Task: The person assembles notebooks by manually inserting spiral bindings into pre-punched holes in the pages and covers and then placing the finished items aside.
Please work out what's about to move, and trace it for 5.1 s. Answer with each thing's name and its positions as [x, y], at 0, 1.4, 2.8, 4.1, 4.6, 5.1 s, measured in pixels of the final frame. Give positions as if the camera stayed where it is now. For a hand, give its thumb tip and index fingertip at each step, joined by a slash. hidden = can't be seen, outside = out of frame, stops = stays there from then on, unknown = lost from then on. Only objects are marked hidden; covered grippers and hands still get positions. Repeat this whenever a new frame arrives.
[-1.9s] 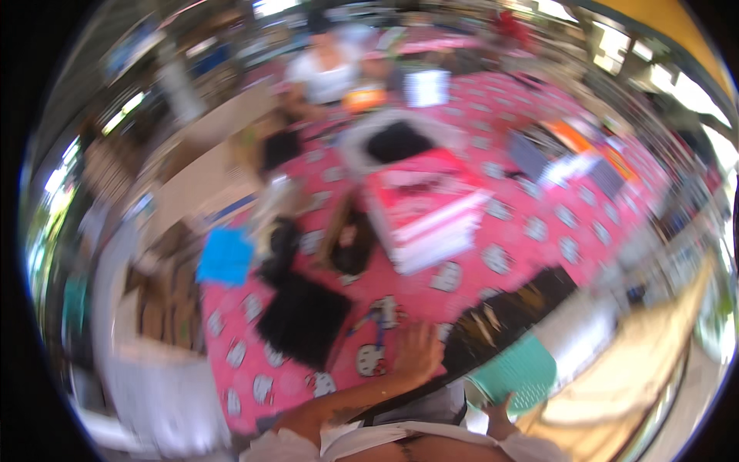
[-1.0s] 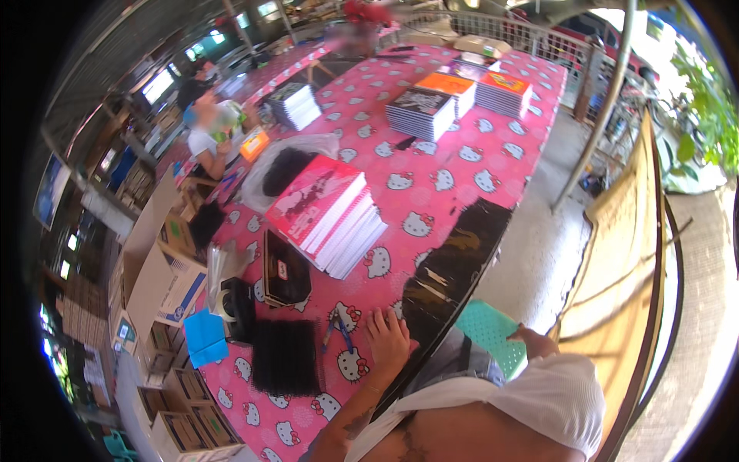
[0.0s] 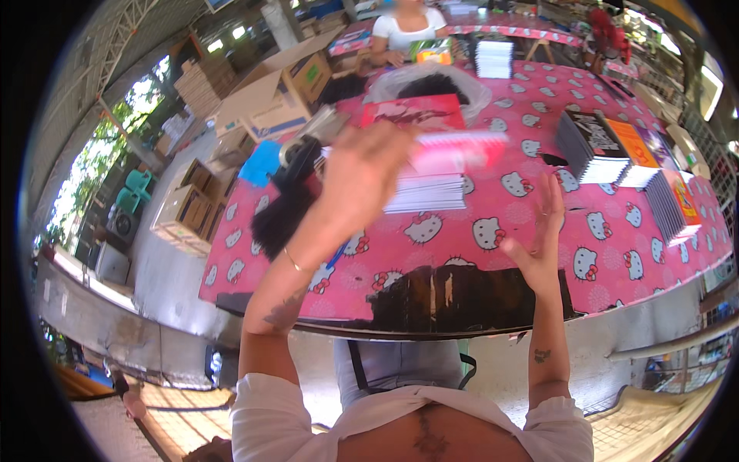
black taped cardboard holder: hidden [417, 283] [414, 312] stops
pink notebook: [439, 150] [525, 230] [465, 232] [441, 275] [405, 279] [425, 275]
black spiral coil: hidden hidden hidden hidden [304, 248] [333, 275]
left hand: [409, 161]/[418, 143] [367, 255]/[367, 241] [405, 226]/[410, 218] [374, 206]/[361, 208] [322, 222]/[324, 218] [356, 277]/[354, 264]
right hand: [518, 223]/[540, 193] [562, 269]/[572, 254] [499, 240]/[497, 230] [468, 293]/[479, 268] [419, 284]/[429, 257] [384, 269]/[381, 263]

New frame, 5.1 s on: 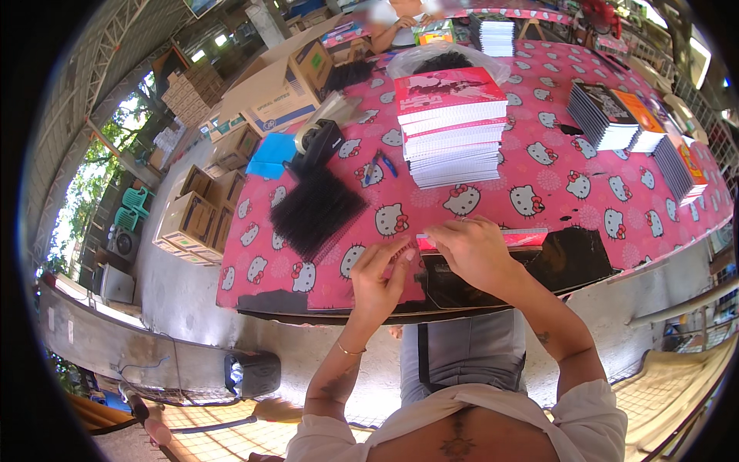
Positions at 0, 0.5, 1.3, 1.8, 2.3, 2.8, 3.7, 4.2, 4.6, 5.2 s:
black spiral coil: [383, 254] [387, 248] [373, 247] [376, 243] [372, 246] [380, 244] [396, 239] [404, 235] [420, 237] [416, 238]
left hand: [409, 253]/[406, 239] [416, 242]/[411, 230] [413, 248]/[412, 232] [410, 244]/[408, 234] [408, 242]/[405, 238] [414, 241]/[410, 237] [424, 243]/[418, 222] [457, 262]/[419, 219] [462, 270]/[431, 230] [474, 271]/[442, 225]
right hand: [438, 241]/[434, 235] [440, 246]/[436, 239] [421, 242]/[424, 235] [426, 246]/[425, 237] [424, 250]/[425, 240] [433, 248]/[433, 235] [456, 246]/[449, 236] [453, 249]/[447, 234] [473, 251]/[463, 236] [477, 247]/[470, 227]

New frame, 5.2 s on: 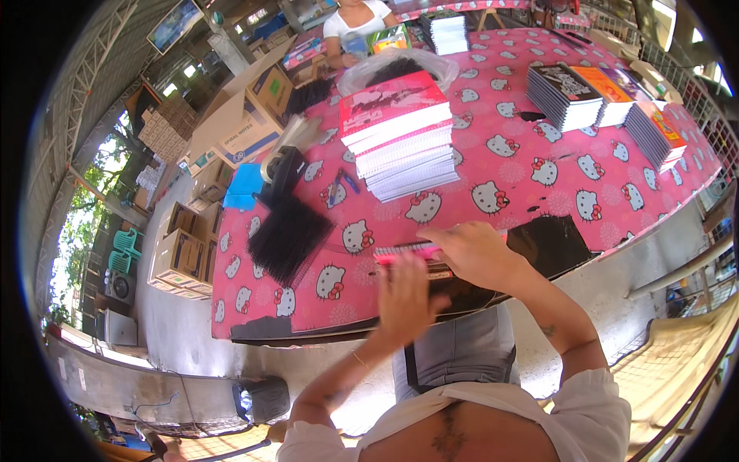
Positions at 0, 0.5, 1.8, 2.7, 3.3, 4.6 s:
left hand: [443, 276]/[405, 235] [424, 252]/[415, 230] [422, 248]/[421, 230] [419, 255]/[422, 243] [430, 262]/[431, 241] [408, 274]/[403, 235]
right hand: [440, 252]/[430, 234] [458, 256]/[456, 241] [456, 253]/[453, 238] [456, 256]/[453, 242] [457, 257]/[453, 244] [458, 265]/[453, 256]

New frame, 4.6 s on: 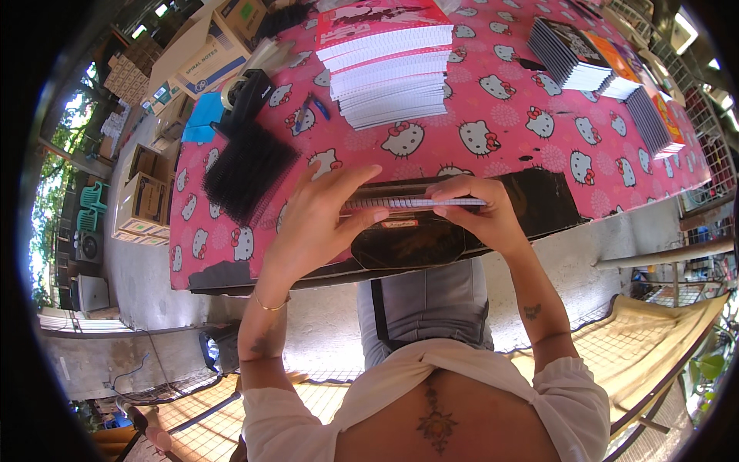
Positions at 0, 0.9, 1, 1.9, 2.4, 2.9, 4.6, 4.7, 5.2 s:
pink notebook: [413, 206] [399, 209] [404, 204] [395, 206] [395, 206] [409, 197] [394, 192] stops
blue-handled pliers: [309, 110] [316, 107] [334, 110] [422, 267] [429, 262] [248, 143] [327, 115] stops
black spiral coil: [352, 204] [339, 211] [339, 211] [339, 211] [339, 211] [339, 211] [375, 185] [377, 189] [387, 186]
left hand: [381, 218]/[377, 170] [316, 94]/[298, 97] [334, 98]/[316, 99] [401, 245]/[438, 252] [407, 239]/[438, 250] [243, 133]/[255, 118] [446, 219]/[409, 159] [449, 225]/[409, 165] [456, 213]/[437, 161]
right hand: [440, 210]/[435, 200] [414, 222]/[423, 203] [417, 213]/[423, 195] [422, 214]/[420, 202] [426, 213]/[420, 201] [498, 193]/[497, 156] [432, 207]/[421, 186] [430, 206]/[420, 186] [434, 208]/[429, 188]

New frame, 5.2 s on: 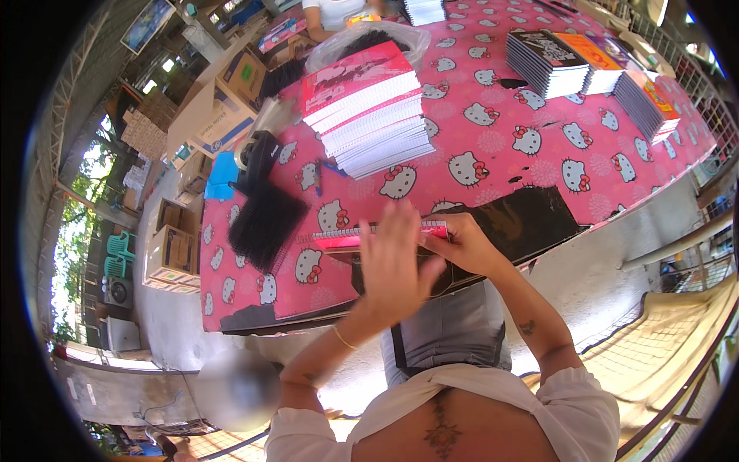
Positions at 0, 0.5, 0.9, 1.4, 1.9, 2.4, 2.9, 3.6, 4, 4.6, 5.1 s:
pink notebook: [381, 237] [380, 241] [378, 240] [377, 200] [523, 154] stops
pink notebook: [357, 76] [357, 76] [357, 76] [357, 76] [358, 73] [431, 210] [398, 234] [401, 233] [410, 228] [411, 229] [416, 243]
black spiral coil: [375, 231] [377, 231] [374, 234] [448, 187] [494, 157] [487, 161] stops
black spiral coil: hidden hidden hidden hidden hidden hidden hidden [309, 237] [322, 266] [324, 265] [344, 298]
left hand: [438, 247]/[413, 203] [430, 234]/[424, 223] [432, 238]/[422, 226] [369, 231]/[362, 214] [355, 101]/[351, 89] [376, 198]/[384, 179] [344, 258]/[317, 229] [320, 228]/[318, 219] [344, 255]/[341, 240] [344, 252]/[342, 246] [357, 292]/[351, 284]
right hand: [423, 244]/[416, 227] [449, 219]/[441, 216] [445, 228]/[443, 225] [434, 292]/[448, 225] [548, 156]/[556, 134] [456, 233]/[455, 207] [422, 249]/[433, 205] [391, 250]/[388, 210] [364, 241]/[361, 233] [364, 242]/[362, 234] [383, 277]/[379, 269]

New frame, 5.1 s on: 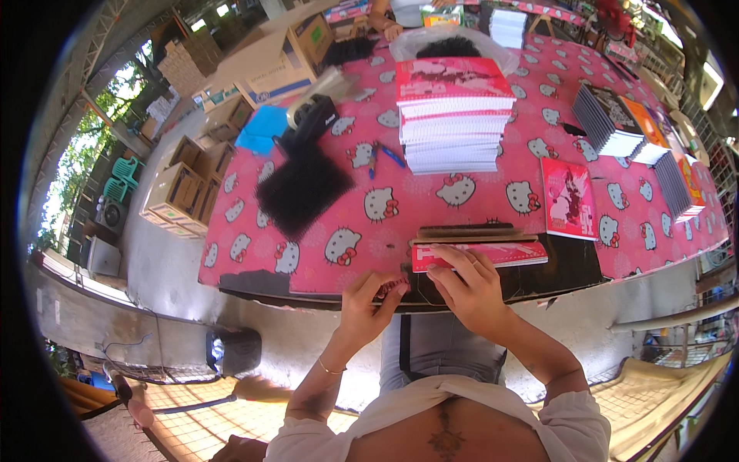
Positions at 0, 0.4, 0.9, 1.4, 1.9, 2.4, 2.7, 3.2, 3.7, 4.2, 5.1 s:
pink notebook: [479, 254] [478, 259] [479, 237] [480, 238] [480, 239] [479, 238] [480, 238] [482, 237] [479, 240] [487, 241] [463, 243]
black spiral coil: [387, 289] [388, 287] [385, 248] [387, 247] [381, 241] [379, 235] [377, 237] [378, 239] [384, 239] [398, 227] [396, 234]
left hand: [401, 286]/[398, 276] [397, 289]/[393, 278] [407, 239]/[408, 233] [409, 241]/[407, 233] [413, 240]/[409, 227] [416, 236]/[409, 227] [407, 239]/[405, 222] [408, 237]/[407, 225] [423, 240]/[418, 225] [452, 268]/[419, 221] [470, 270]/[446, 222]
right hand: [437, 278]/[437, 269] [438, 279]/[438, 272] [433, 231]/[430, 224] [431, 232]/[431, 226] [438, 240]/[435, 231] [438, 238]/[433, 232] [428, 241]/[425, 229] [426, 240]/[426, 233] [461, 246]/[455, 231] [469, 244]/[457, 229] [475, 246]/[469, 233]

